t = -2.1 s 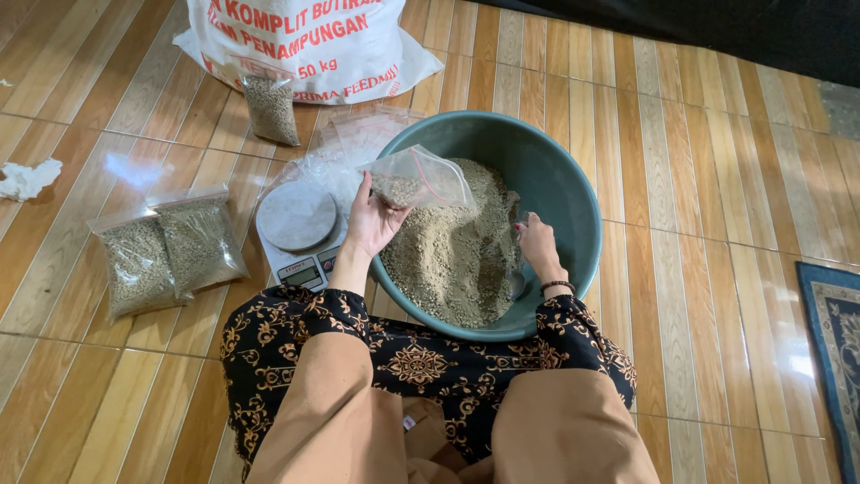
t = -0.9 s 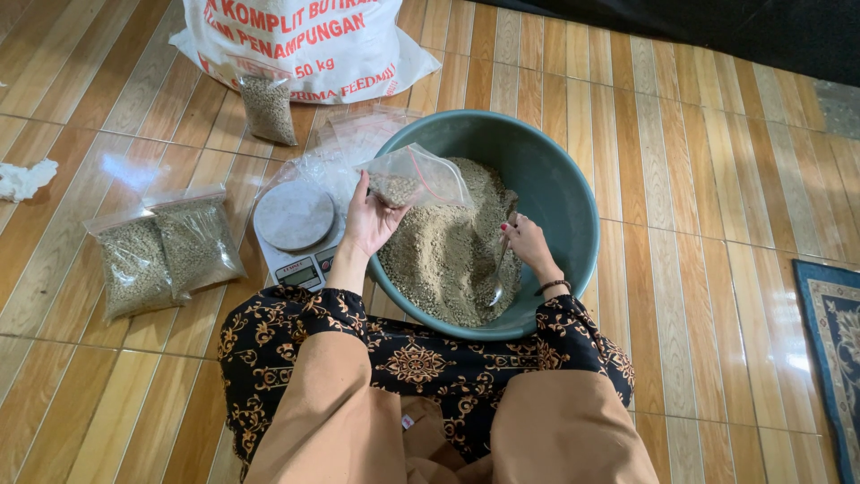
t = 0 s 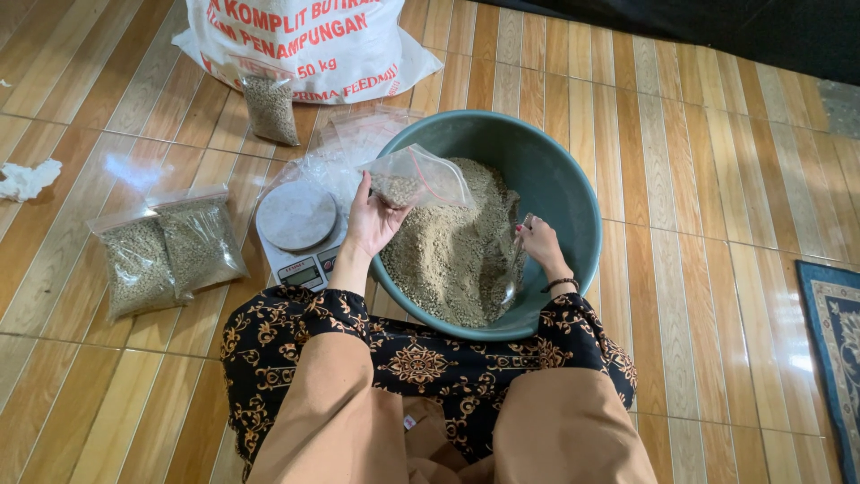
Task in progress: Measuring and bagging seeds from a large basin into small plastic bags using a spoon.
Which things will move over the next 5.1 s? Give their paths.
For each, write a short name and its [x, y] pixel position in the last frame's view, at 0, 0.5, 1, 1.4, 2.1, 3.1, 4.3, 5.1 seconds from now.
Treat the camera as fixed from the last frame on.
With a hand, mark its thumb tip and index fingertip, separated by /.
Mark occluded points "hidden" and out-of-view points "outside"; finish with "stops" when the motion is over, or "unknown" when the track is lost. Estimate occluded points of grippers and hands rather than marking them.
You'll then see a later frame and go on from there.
metal spoon: [515, 257] [517, 258] [512, 258] [514, 259] [511, 258] [533, 169] [531, 228] [515, 253]
right hand: [519, 228]/[522, 230] [520, 232]/[523, 230] [519, 230]/[520, 233] [517, 229]/[518, 231] [514, 228]/[515, 231] [586, 136]/[570, 144] [538, 210]/[535, 215] [519, 233]/[527, 234]

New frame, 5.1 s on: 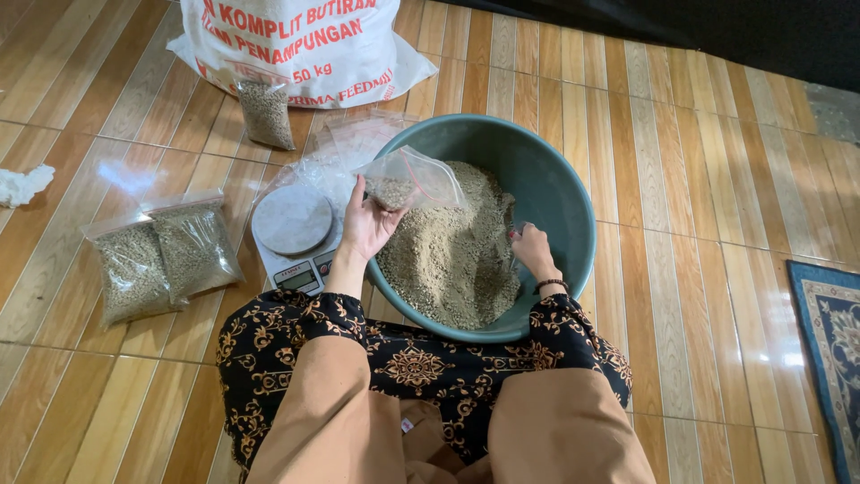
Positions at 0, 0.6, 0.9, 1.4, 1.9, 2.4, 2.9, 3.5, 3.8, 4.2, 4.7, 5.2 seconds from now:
small clear zip bag partly filled with seeds: [407, 181] [406, 180] [399, 180] [391, 183] [389, 184] [387, 182] [390, 183] stops
metal spoon: [512, 255] [496, 269] [477, 248] [446, 216] [406, 224] [400, 257] [413, 282] [492, 264] [526, 235] [472, 205] [548, 193] [420, 245]
left hand: [360, 176]/[389, 179] [358, 177]/[390, 180] [355, 177]/[387, 180] [343, 173]/[386, 181] [336, 175]/[383, 182] [336, 176]/[380, 176] [339, 178]/[382, 180] [344, 176]/[386, 178] [345, 176]/[388, 180] [348, 177]/[389, 180] [342, 175]/[385, 178] [333, 176]/[385, 178]
right hand: [516, 235]/[524, 237] [505, 236]/[504, 247] [496, 210]/[488, 225] [469, 212]/[459, 210] [415, 228]/[408, 226] [410, 266]/[399, 267] [435, 297]/[423, 292] [530, 271]/[516, 263] [581, 244]/[563, 240] [506, 216]/[492, 213] [593, 222]/[582, 209] [441, 251]/[425, 247]

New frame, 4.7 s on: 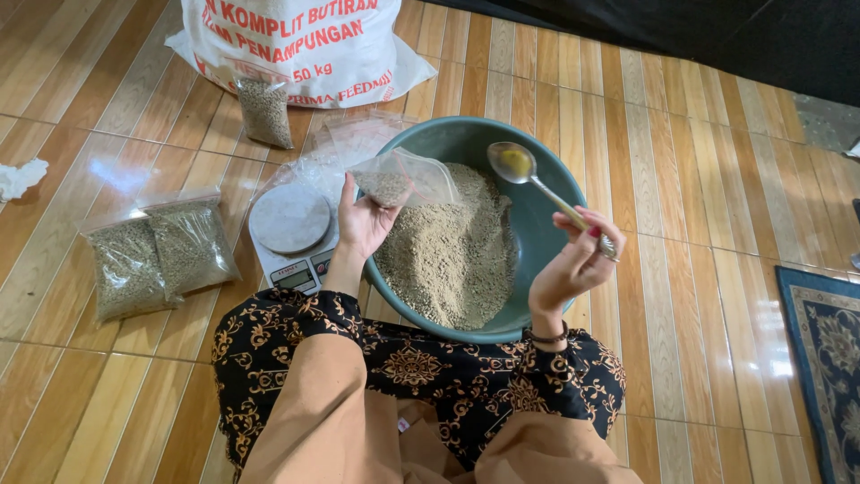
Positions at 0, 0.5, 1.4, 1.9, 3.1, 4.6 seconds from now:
metal spoon: [551, 195] [422, 245] [418, 296] [442, 307] [465, 207] [516, 247]
right hand: [595, 224]/[585, 212] [442, 251]/[427, 247] [435, 313]/[421, 317] [477, 314]/[461, 319] [503, 242]/[481, 236] [525, 222]/[521, 233]

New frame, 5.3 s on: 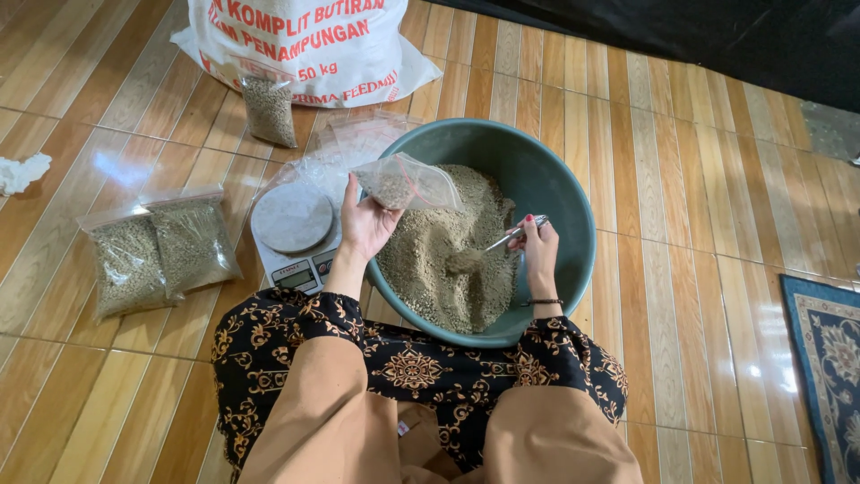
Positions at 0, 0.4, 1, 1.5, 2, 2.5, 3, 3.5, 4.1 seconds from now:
metal spoon: [497, 243] [468, 215] [530, 245] [511, 259] [513, 257] [528, 233] [524, 245] [513, 251] [510, 255]
right hand: [532, 216]/[519, 226] [512, 214]/[495, 215] [531, 223]/[533, 232] [512, 232]/[509, 244] [515, 234]/[519, 240] [555, 206]/[540, 218] [530, 225]/[529, 232] [519, 226]/[513, 238] [515, 224]/[508, 236]

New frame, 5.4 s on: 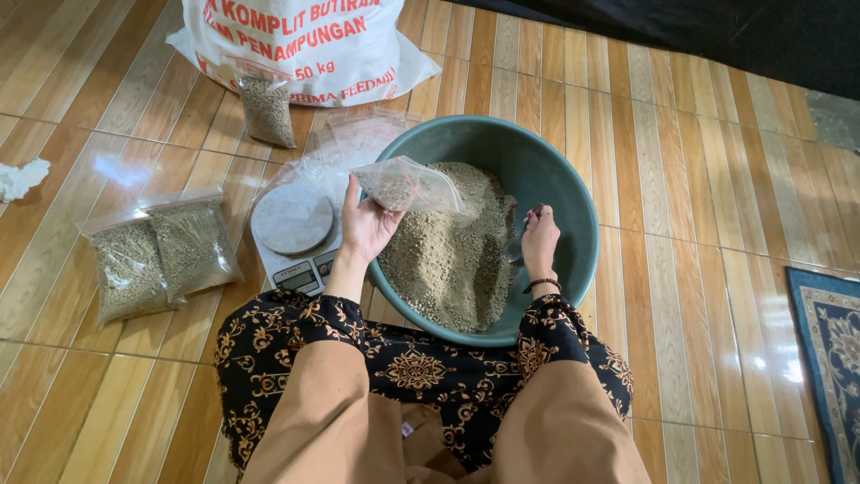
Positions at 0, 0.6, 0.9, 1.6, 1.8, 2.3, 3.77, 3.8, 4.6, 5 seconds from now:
metal spoon: [523, 235] [519, 229] [522, 229] [526, 229] [522, 234] [523, 229] [560, 197] [561, 194] [538, 181] [532, 233]
right hand: [535, 214]/[530, 215] [530, 206]/[526, 212] [535, 204]/[530, 212] [537, 202]/[530, 208] [530, 202]/[524, 210] [535, 202]/[527, 208] [608, 170]/[597, 168] [611, 166]/[600, 164] [574, 181]/[575, 180] [545, 207]/[540, 210]

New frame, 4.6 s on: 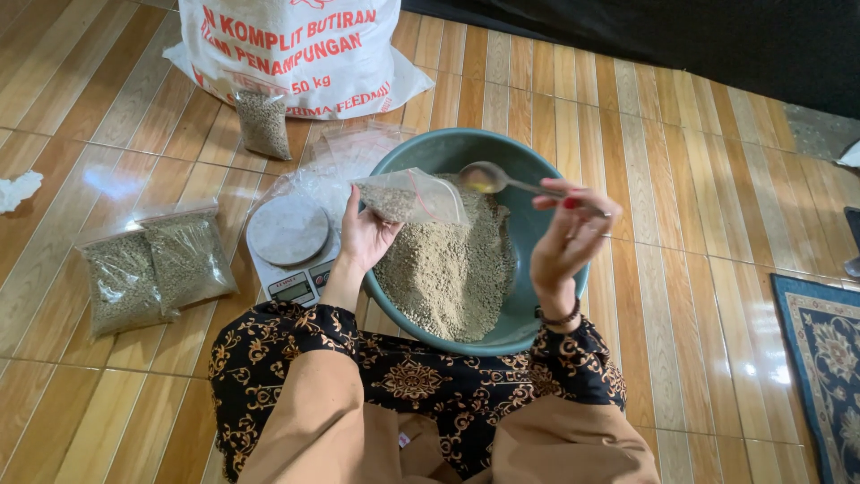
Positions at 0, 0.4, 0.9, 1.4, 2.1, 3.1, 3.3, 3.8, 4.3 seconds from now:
metal spoon: [535, 190] [528, 239] [513, 267] [508, 273] [500, 277] [511, 271] [511, 271] [515, 258] [518, 256]
right hand: [570, 189]/[571, 188] [541, 214]/[535, 217] [518, 240]/[524, 232] [513, 248]/[519, 243] [506, 246]/[504, 249] [520, 244]/[520, 243] [519, 244]/[520, 243] [531, 235]/[528, 236] [529, 234]/[528, 234]

